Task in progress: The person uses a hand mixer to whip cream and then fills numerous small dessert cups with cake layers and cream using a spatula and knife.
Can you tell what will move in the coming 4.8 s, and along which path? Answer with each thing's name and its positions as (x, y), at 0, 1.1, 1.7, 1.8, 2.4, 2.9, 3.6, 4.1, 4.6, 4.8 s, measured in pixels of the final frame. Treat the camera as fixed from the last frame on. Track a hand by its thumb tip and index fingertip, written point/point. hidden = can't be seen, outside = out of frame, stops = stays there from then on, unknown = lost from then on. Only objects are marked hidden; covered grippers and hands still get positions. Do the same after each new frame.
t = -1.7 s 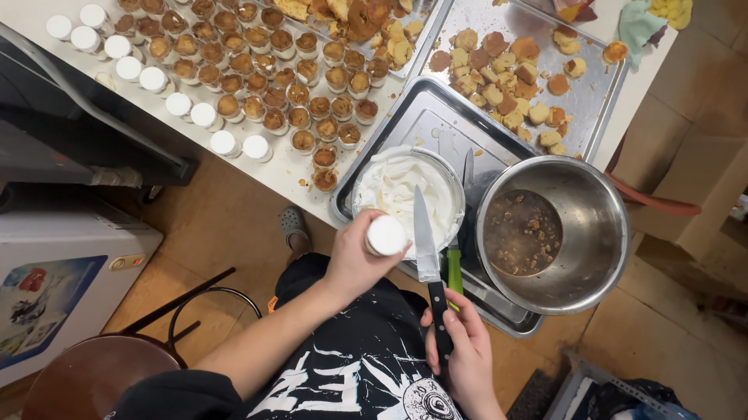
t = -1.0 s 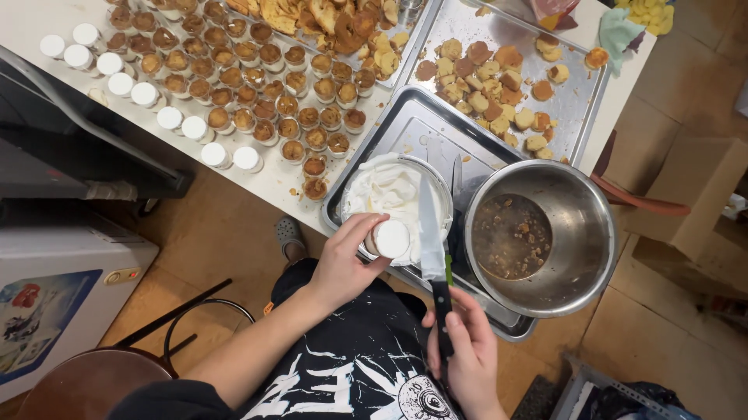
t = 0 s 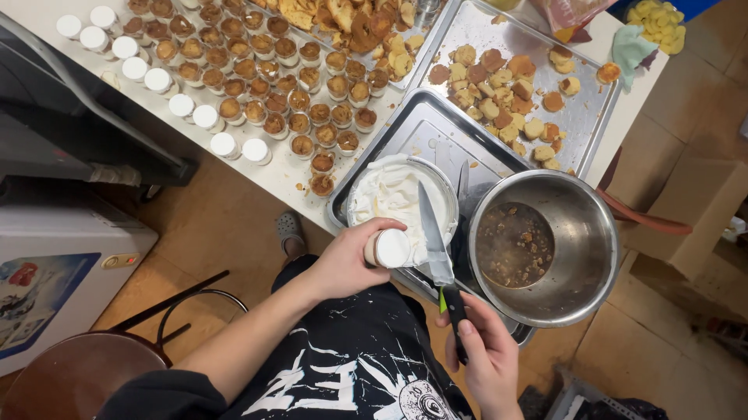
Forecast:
black-handled knife: (442, 268) (400, 322) (444, 258) (442, 273) (460, 332) (428, 287) (419, 294) (391, 336) (433, 279) (451, 277)
small dessert cup: (389, 249) (393, 267) (377, 244) (362, 241) (376, 247) (393, 276) (384, 281) (380, 270) (269, 218) (273, 208)
left hand: (392, 274)/(401, 233) (387, 299)/(417, 267) (389, 264)/(390, 212) (378, 255)/(374, 208) (388, 263)/(390, 216) (386, 302)/(403, 281) (370, 305)/(384, 289) (366, 296)/(381, 279) (291, 220)/(272, 211) (289, 211)/(265, 198)
right hand: (465, 323)/(460, 293) (445, 357)/(437, 329) (459, 309)/(460, 286) (443, 298)/(448, 278) (467, 379)/(475, 362) (453, 338)/(449, 311) (449, 346)/(449, 320) (430, 369)/(427, 347) (460, 327)/(453, 301) (474, 317)/(462, 295)

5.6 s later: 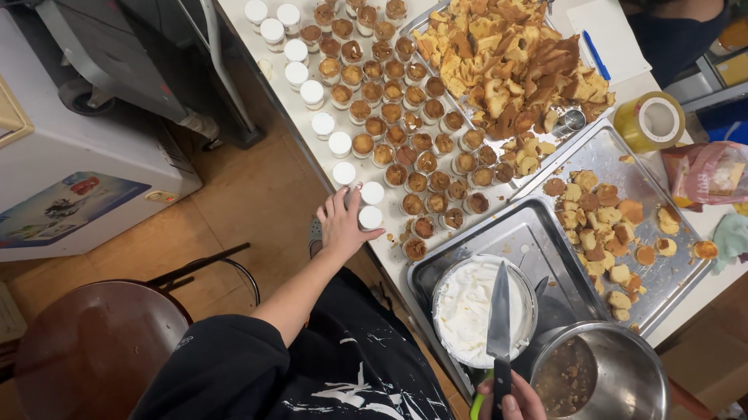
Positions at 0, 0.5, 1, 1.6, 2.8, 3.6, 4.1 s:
black-handled knife: (500, 345) (508, 348) (510, 344) (474, 384) hidden (403, 383) outside
small dessert cup: (370, 218) (370, 200) (370, 200) (370, 200) hidden hidden hidden
left hand: (383, 233)/(358, 186) (366, 236)/(336, 194) (316, 261)/(295, 244) (327, 271)/(316, 267) (344, 401)/(333, 396) outside outside
right hand: (509, 399)/(506, 372) (517, 401)/(519, 374) (502, 380)/(516, 368) (452, 418)/(468, 413) outside outside outside

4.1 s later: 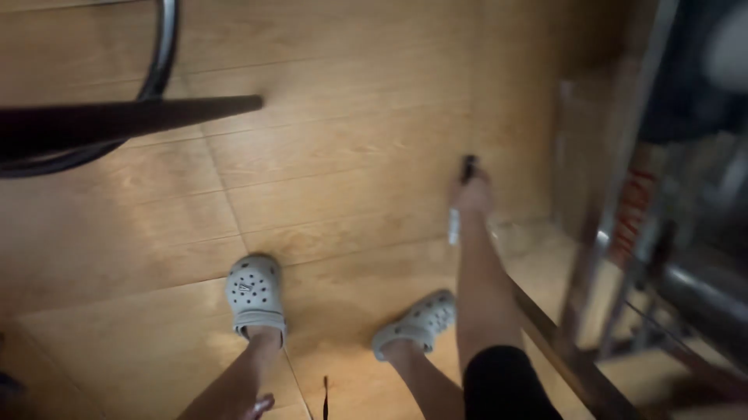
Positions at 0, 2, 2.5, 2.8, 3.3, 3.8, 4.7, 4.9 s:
left hand: (238, 411)/(235, 390) outside outside outside outside outside outside outside

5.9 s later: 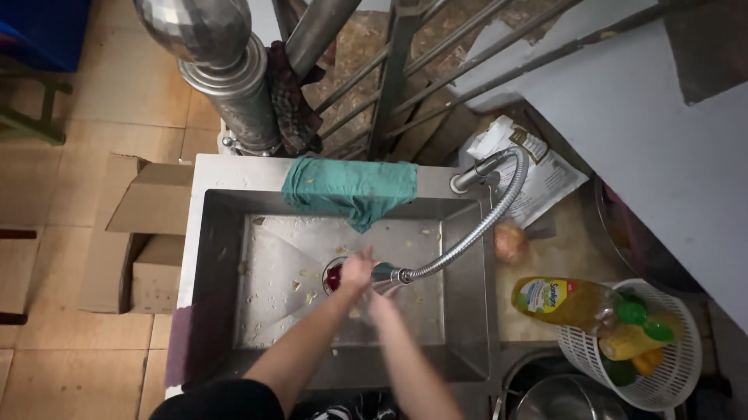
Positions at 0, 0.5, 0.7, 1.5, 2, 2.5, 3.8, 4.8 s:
left hand: (380, 259)/(371, 264) (379, 265)/(379, 254) (353, 253)/(368, 249) (375, 286)/(379, 299) (387, 315)/(389, 325) (395, 374)/(399, 386) outside outside
right hand: (377, 265)/(373, 264) (356, 272)/(347, 269) (367, 273)/(354, 266) (488, 206)/(479, 210) (479, 297)/(473, 318) (441, 364)/(442, 390) outside (215, 408)/(215, 385)

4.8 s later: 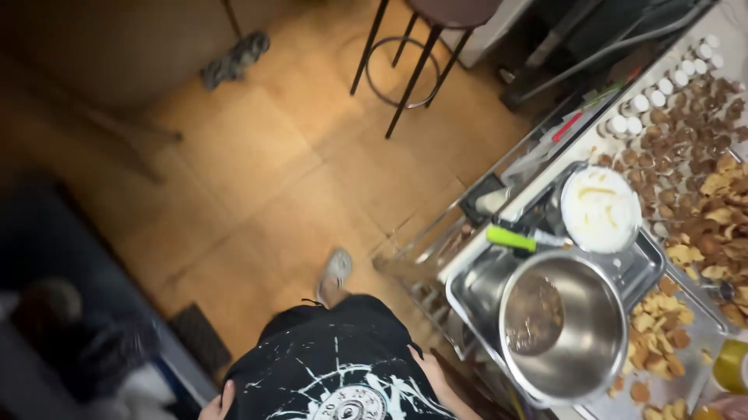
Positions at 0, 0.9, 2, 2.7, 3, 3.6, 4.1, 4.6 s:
black-handled knife: (532, 233) (520, 137) (455, 102) (550, 54) (555, 45) (556, 30) (544, 39) (546, 51)
small dessert cup: hidden outside (567, 47) (576, 16) outside (598, 8) stops
left hand: (231, 375)/(231, 380) outside (553, 47)/(570, 46) (568, 25)/(582, 15) (580, 9)/outside (587, 10)/(605, 10) (585, 11)/(602, 13) (587, 12)/(601, 16)
right hand: (408, 348)/(413, 359) (517, 92)/(518, 108) (407, 106)/(406, 102) (542, 45)/(547, 62) (550, 39)/(552, 53) (538, 30)/(541, 45) (530, 37)/(530, 50) (535, 44)/(536, 58)

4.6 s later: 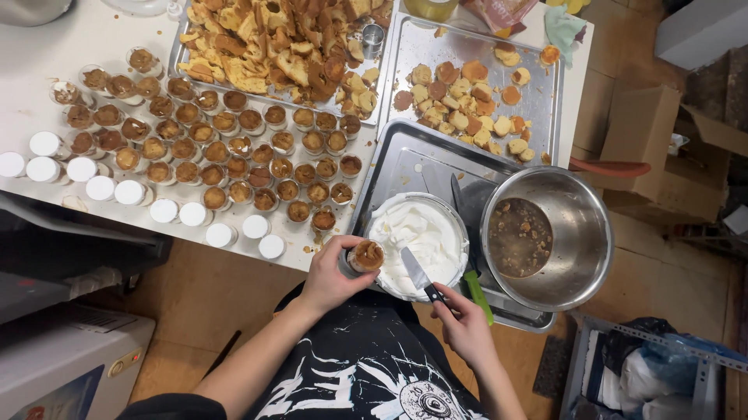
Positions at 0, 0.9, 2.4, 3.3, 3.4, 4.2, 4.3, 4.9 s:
black-handled knife: (423, 281) (474, 304) (481, 324) (479, 328) (482, 337) (482, 332) (485, 335) (462, 353)
small dessert cup: (365, 257) (422, 251) (409, 266) (406, 276) stops
left hand: (376, 272)/(361, 245) (434, 273)/(425, 235) (394, 250)/(418, 249) (399, 246)/(414, 267) (397, 243)/(415, 266) (396, 240)/(418, 267) (397, 239)/(421, 270) (404, 243)/(428, 272)
right hand: (438, 307)/(436, 288) (480, 344)/(487, 325) (507, 374)/(511, 347) (509, 376)/(507, 354) (513, 378)/(511, 357) (509, 375)/(506, 353) (510, 376)/(508, 356) (493, 395)/(479, 365)

